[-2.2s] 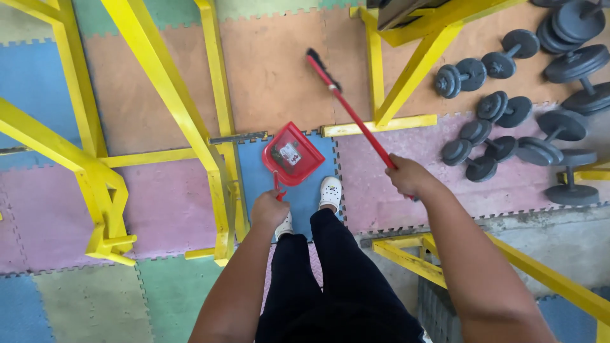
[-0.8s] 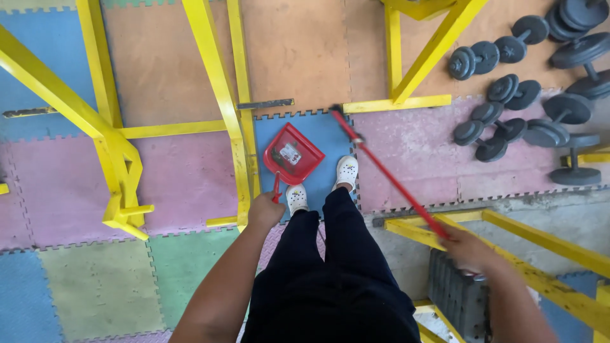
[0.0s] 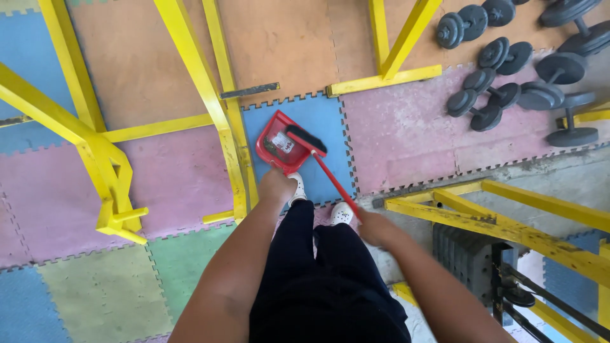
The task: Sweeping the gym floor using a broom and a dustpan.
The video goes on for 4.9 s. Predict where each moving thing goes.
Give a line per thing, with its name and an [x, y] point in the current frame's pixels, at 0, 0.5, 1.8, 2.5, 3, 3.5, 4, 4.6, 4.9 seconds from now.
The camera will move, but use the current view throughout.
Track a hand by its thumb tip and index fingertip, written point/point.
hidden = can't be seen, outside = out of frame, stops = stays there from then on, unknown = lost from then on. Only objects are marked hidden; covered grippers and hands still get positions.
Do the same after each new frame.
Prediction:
red long-handled dustpan: [282, 146] [291, 148] [296, 238] [281, 251] [269, 231] [271, 226] [277, 234] [281, 271] [284, 292]
red broom with black bristles: [324, 168] [320, 113] [388, 177] [333, 216] [280, 132] [314, 211] [308, 134] [333, 219] [377, 183]
left hand: [291, 179]/[285, 175] [290, 188]/[284, 182] [295, 284]/[280, 274] [287, 295]/[284, 289] [291, 271]/[288, 266] [288, 250]/[285, 247] [293, 268]/[290, 262] [303, 317]/[296, 307] outside/[288, 336]
right hand: [364, 226]/[360, 209] [355, 163]/[353, 150] [400, 227]/[398, 223] [398, 283]/[397, 257] [327, 170]/[326, 159] [392, 232]/[377, 215] [361, 163]/[361, 154] [424, 260]/[415, 239] [431, 221]/[433, 210]

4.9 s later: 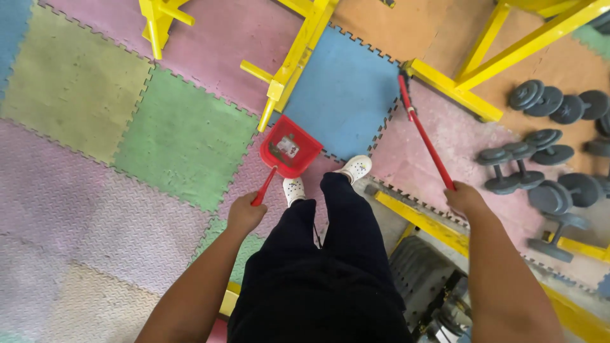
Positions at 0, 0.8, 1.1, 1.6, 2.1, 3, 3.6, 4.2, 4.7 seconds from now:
red long-handled dustpan: [288, 150] [274, 149] [292, 154] [297, 149] [325, 139] [369, 121] [318, 164] [286, 192] [239, 209]
red broom with black bristles: [421, 131] [351, 173] [427, 183] [335, 184] [479, 200] [421, 163] [414, 98] [349, 191] [324, 164]
left hand: [264, 206]/[258, 194] [259, 195]/[253, 190] [266, 203]/[264, 191] [286, 188]/[282, 179] [309, 171]/[305, 162] [365, 144]/[352, 141] [293, 229]/[282, 215] [273, 235]/[269, 227] [243, 259]/[239, 249]
right hand: [445, 190]/[450, 185] [401, 248]/[401, 224] [428, 241]/[430, 237] [368, 254]/[369, 238] [483, 256]/[483, 251] [482, 228]/[473, 212] [437, 145]/[439, 144] [432, 239]/[423, 222] [357, 211]/[357, 200]

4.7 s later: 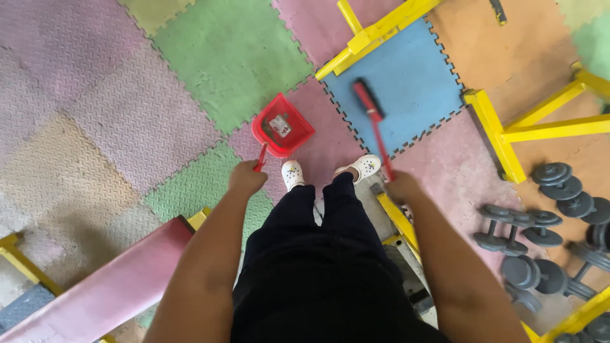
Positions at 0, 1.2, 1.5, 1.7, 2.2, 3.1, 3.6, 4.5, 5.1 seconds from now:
red long-handled dustpan: [281, 128] [275, 48] [276, 87] [297, 118] [445, 167] [488, 172] [469, 151] [384, 135] [283, 76]
red broom with black bristles: [376, 129] outside [487, 122] [512, 166] [512, 260] [519, 220] [479, 204] [518, 147] [468, 9]
left hand: [263, 175]/[259, 166] [201, 107]/[201, 93] [177, 145]/[179, 128] [203, 155]/[204, 138] [375, 173]/[374, 160] [447, 172]/[441, 165] [438, 178]/[435, 170] [311, 166]/[311, 150] [203, 114]/[204, 98]
right hand: [386, 186]/[388, 177] [448, 109]/[452, 94] [499, 238]/[507, 217] [517, 274]/[522, 257] [507, 302]/[500, 302] [508, 300]/[505, 289] [444, 253]/[441, 252] [497, 231]/[496, 223] [436, 136]/[455, 122]

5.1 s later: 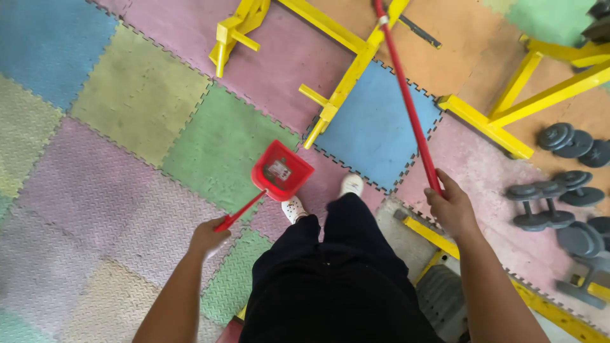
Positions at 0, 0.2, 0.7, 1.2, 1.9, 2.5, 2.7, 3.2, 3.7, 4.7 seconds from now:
red long-handled dustpan: [280, 172] [265, 147] [256, 88] [250, 79] [209, 72] [210, 72] [216, 76] [220, 92] [217, 116] [264, 172]
red broom with black bristles: [404, 88] [355, 55] [331, 19] [292, 51] [276, 52] [257, 46] [287, 47] [246, 117] [279, 115] [329, 234]
left hand: [229, 233]/[225, 218] [228, 210]/[221, 197] [242, 136]/[233, 130] [239, 123]/[232, 121] [187, 113]/[189, 109] [202, 118]/[205, 114] [203, 126]/[204, 117] [209, 136]/[210, 131] [181, 149]/[182, 143] [199, 185]/[206, 175]
right hand: [426, 191]/[436, 170] [404, 148]/[411, 129] [361, 60]/[366, 66] [338, 79]/[343, 84] [278, 107]/[286, 103] [260, 119]/[272, 108] [275, 112]/[289, 100] [251, 187]/[264, 173] [257, 181]/[269, 172] [298, 310]/[311, 306]

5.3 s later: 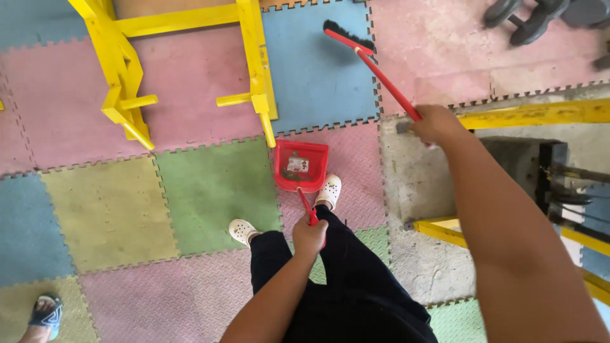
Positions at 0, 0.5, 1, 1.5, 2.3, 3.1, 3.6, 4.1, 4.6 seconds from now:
red long-handled dustpan: [299, 168] [303, 159] [309, 162] [305, 180] [278, 217] [333, 246] [327, 246] [279, 259] [205, 268]
red broom with black bristles: [372, 67] [352, 178] [358, 93] [365, 188] [301, 249] [394, 313] [387, 301] [397, 264] [305, 260]
left hand: [323, 220]/[318, 218] [335, 200]/[326, 201] [332, 208]/[325, 209] [303, 229]/[299, 229] [260, 254]/[255, 247] [302, 282]/[298, 269] [277, 281]/[278, 263] [222, 311]/[220, 289] [165, 312]/[168, 294]
right hand: [412, 128]/[413, 120] [435, 197]/[422, 177] [402, 149]/[396, 137] [437, 264]/[435, 245] [337, 321]/[341, 304] outside outside [397, 312]/[401, 316] [305, 323]/[311, 314]

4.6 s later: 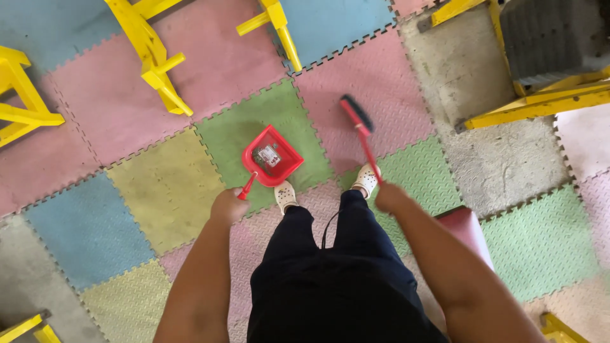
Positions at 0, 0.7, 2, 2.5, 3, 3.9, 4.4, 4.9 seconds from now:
red long-handled dustpan: [270, 158] [240, 158] [182, 148] [173, 141] [165, 155] [156, 177] [143, 207] [145, 205]
red broom with black bristles: [363, 138] [352, 138] [233, 69] [212, 112] [183, 36] [203, 84] [191, 202] [326, 156]
left hand: [245, 203]/[243, 192] [212, 193]/[215, 185] [192, 194]/[192, 191] [181, 187]/[180, 182] [184, 207]/[181, 207] [147, 231]/[146, 221] [139, 241]/[142, 238] [134, 252]/[138, 243]
right hand: [382, 197]/[385, 191] [390, 201]/[397, 195] [283, 108]/[287, 97] [290, 111]/[285, 99] [236, 52]/[238, 45] [266, 111]/[270, 97] [247, 225]/[248, 207] [369, 217]/[382, 209]

